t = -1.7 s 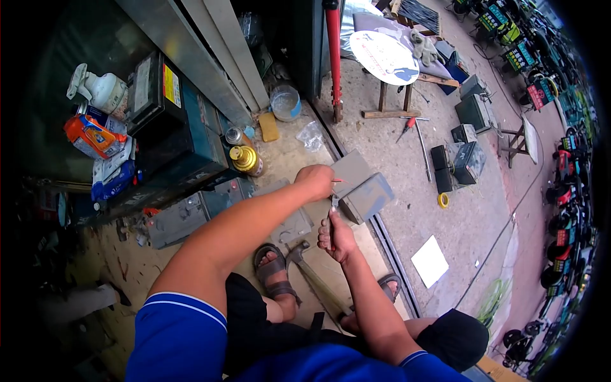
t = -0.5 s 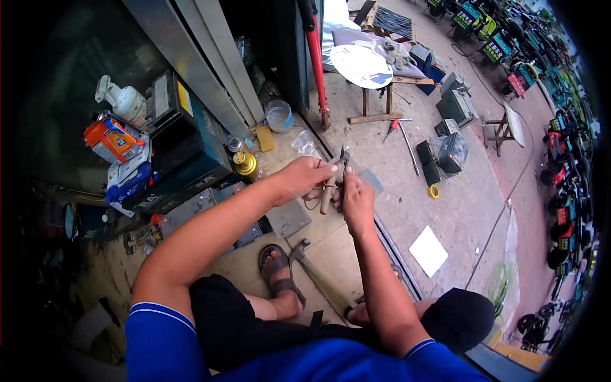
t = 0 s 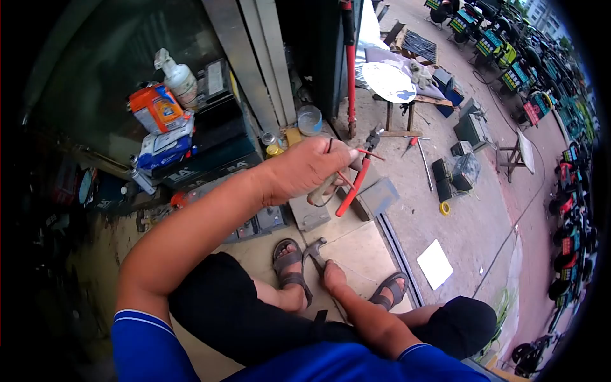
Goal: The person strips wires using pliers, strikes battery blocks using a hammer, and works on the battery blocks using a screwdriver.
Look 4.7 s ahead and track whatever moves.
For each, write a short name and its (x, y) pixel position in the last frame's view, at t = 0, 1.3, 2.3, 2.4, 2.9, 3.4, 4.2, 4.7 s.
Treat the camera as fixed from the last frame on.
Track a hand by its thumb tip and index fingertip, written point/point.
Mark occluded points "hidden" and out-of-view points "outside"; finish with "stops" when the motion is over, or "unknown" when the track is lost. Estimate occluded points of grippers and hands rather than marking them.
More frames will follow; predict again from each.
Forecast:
red-handled pliers: (355, 176) (303, 168) stops
claw hammer: (326, 275) (317, 244) (368, 197) (359, 207) (348, 199) (346, 263) (337, 273) (337, 273)
short red wire: (368, 154) (313, 182) stops
beige-grey battery block: (364, 178) (364, 178) (364, 178) (364, 178) (364, 178) (364, 178) (348, 179) (334, 186)
left hand: (355, 153)/(354, 174) (300, 194)/(295, 192) (301, 198)/(295, 195) (301, 197)/(296, 194) (300, 200)/(298, 193) (303, 193)/(297, 193) (304, 193)/(297, 188) (304, 189)/(299, 186)
right hand: (321, 270)/(327, 267) (316, 252)/(326, 253) (362, 204)/(366, 204) (355, 212)/(362, 215) (346, 200)/(353, 202) (340, 250)/(338, 260) (350, 170)/(363, 158) (346, 168)/(351, 156)

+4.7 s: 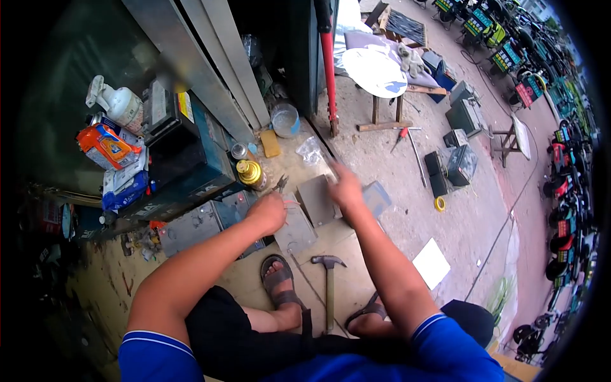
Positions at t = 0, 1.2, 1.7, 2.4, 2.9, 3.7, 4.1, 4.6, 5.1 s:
red-handled pliers: (281, 184) (274, 182) (274, 185) (291, 187) (290, 190) (293, 191) (294, 224) (338, 274) (381, 239)
claw hammer: (329, 287) (329, 287) (333, 291) (337, 276) (332, 264) (359, 256) (351, 285) (326, 292) (326, 292)
short red wire: (291, 203) (288, 200) (289, 201) (306, 191) (308, 195) (310, 198) (311, 216) (340, 253) hidden
dusty blue-grey battery block: (374, 200) (321, 204) stops
left hand: (284, 210)/(277, 205) (282, 207)/(275, 205) (283, 207)/(273, 202) (294, 207)/(293, 197) (294, 209)/(293, 198) (294, 211)/(295, 199) (311, 230)/(311, 230) (334, 258)/(336, 268) (57, 252)/(60, 238)
right hand: (330, 179)/(335, 163) (325, 214)/(350, 192) (327, 281)/(337, 278) (333, 274)/(340, 266) (328, 265)/(338, 264) (356, 251)/(360, 252) (355, 258)/(345, 264) (358, 242)/(345, 233) (404, 213)/(392, 216)

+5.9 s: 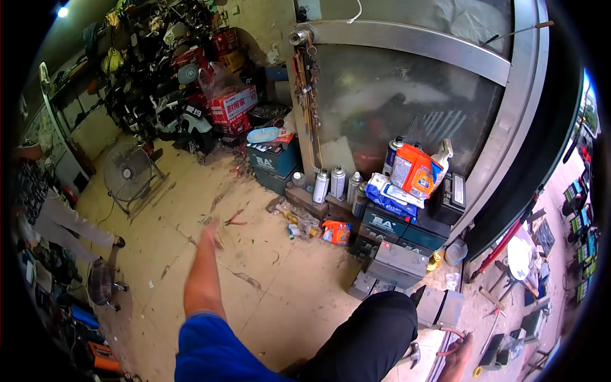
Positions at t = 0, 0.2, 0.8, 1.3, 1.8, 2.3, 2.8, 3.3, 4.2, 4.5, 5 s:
red-handled pliers: (455, 341) (452, 344) (410, 375) outside outside (493, 344) (513, 336) (517, 352) (517, 361) (527, 358) hidden
claw hammer: (409, 357) (409, 357) (409, 357) (414, 363) (467, 366) (500, 317) (517, 313) (521, 339) (534, 353) hidden hidden
left hand: (216, 216)/(217, 226) (222, 166)/(217, 173) unknown
right hand: (473, 334)/(466, 334) (472, 335)/(465, 334) (421, 360)/(417, 368) (402, 360)/(400, 369) (460, 361)/(458, 369) (490, 322)/(487, 328) (502, 322)/(501, 329) (504, 340)/(505, 346) (529, 339)/(523, 342) (543, 339)/(538, 341) unknown

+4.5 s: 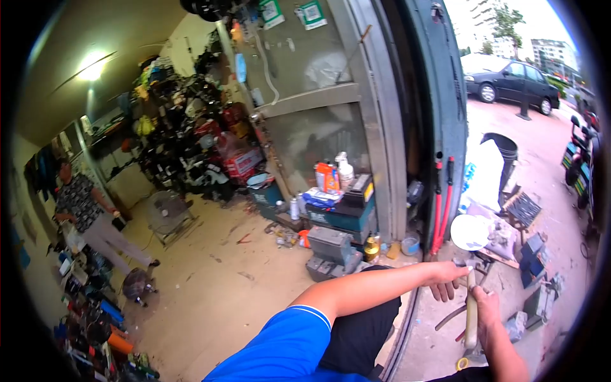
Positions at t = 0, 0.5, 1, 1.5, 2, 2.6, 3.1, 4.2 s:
red-handled pliers: (458, 315) (506, 321) (499, 318) (488, 302) (487, 287) (473, 267) (475, 266) (447, 240)
claw hammer: (472, 301) (476, 327) (488, 323) (484, 314) (500, 312) (505, 331) (473, 342) hidden
left hand: (469, 268)/(455, 289) (501, 309)/(510, 314) (502, 299)/(509, 302) (489, 289)/(489, 289) (490, 271)/(495, 284) (479, 262)/(479, 269) (481, 268)/(485, 267) (433, 241)/(437, 246)
right hand: (474, 290)/(471, 294) (531, 295)/(527, 298) (520, 284)/(526, 282) (488, 301)/(487, 302) (489, 294)/(489, 300) (503, 309)/(501, 316) (469, 321)/(467, 329) (454, 239)/(444, 242)

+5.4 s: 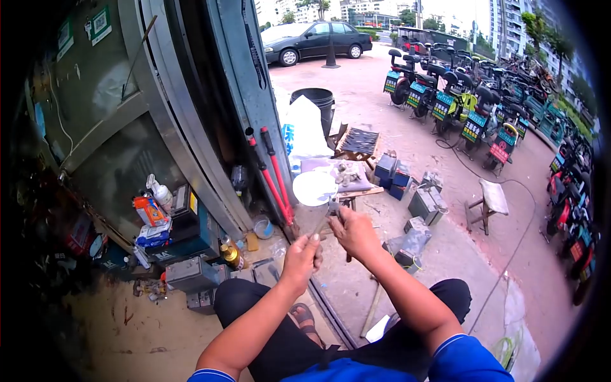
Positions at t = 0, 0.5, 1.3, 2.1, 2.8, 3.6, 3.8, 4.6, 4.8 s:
red-handled pliers: (338, 216) (334, 211) (394, 207) (377, 270) (366, 300) stops
blue battery block with yellow wire: (412, 246) (412, 246) (412, 246) (412, 246) (412, 233) (345, 264) (338, 269) stops
left hand: (315, 235)/(323, 240) (313, 223)/(320, 230) (381, 213)/(378, 218) (363, 235)/(359, 220) (351, 244)/(352, 232) (346, 265)/(351, 250) (336, 272)/(339, 257) (325, 259)/(325, 247) (329, 257)/(329, 245)
right hand: (333, 219)/(337, 218) (344, 222)/(336, 230) (395, 221)/(392, 219) (381, 272)/(382, 275) (396, 243)/(416, 243) (337, 272)/(358, 263) (349, 261)/(357, 253) (358, 237)/(357, 237) (363, 242)/(364, 245)

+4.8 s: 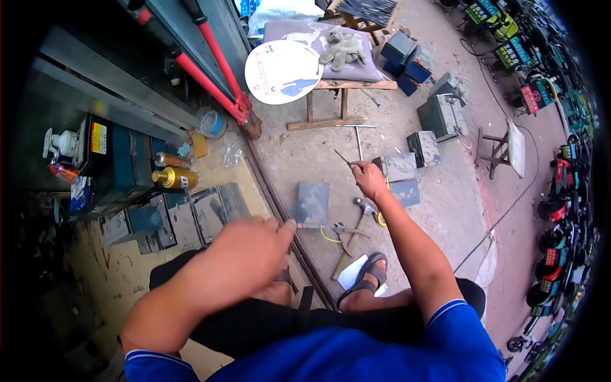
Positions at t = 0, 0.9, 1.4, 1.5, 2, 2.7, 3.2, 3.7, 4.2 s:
red-handled screwdriver: (350, 165) (368, 239) (341, 252) (338, 248) (332, 242) (323, 233) (320, 230) (316, 231) hidden
left hand: (285, 262)/(289, 228) (319, 231)/(325, 214) (323, 224)/(323, 211) (320, 227)/(324, 209) (320, 230)/(326, 210) (318, 230)/(325, 212) (318, 230)/(325, 212) (319, 231)/(327, 217) (320, 224)/(325, 210)
right hand: (353, 167)/(353, 166) (364, 245)/(373, 228) (349, 260)/(346, 251) (347, 257)/(343, 248) (340, 250)/(336, 242) (330, 240)/(332, 238) (326, 236)/(333, 237) (326, 244)/(328, 243) (315, 234)/(323, 226)

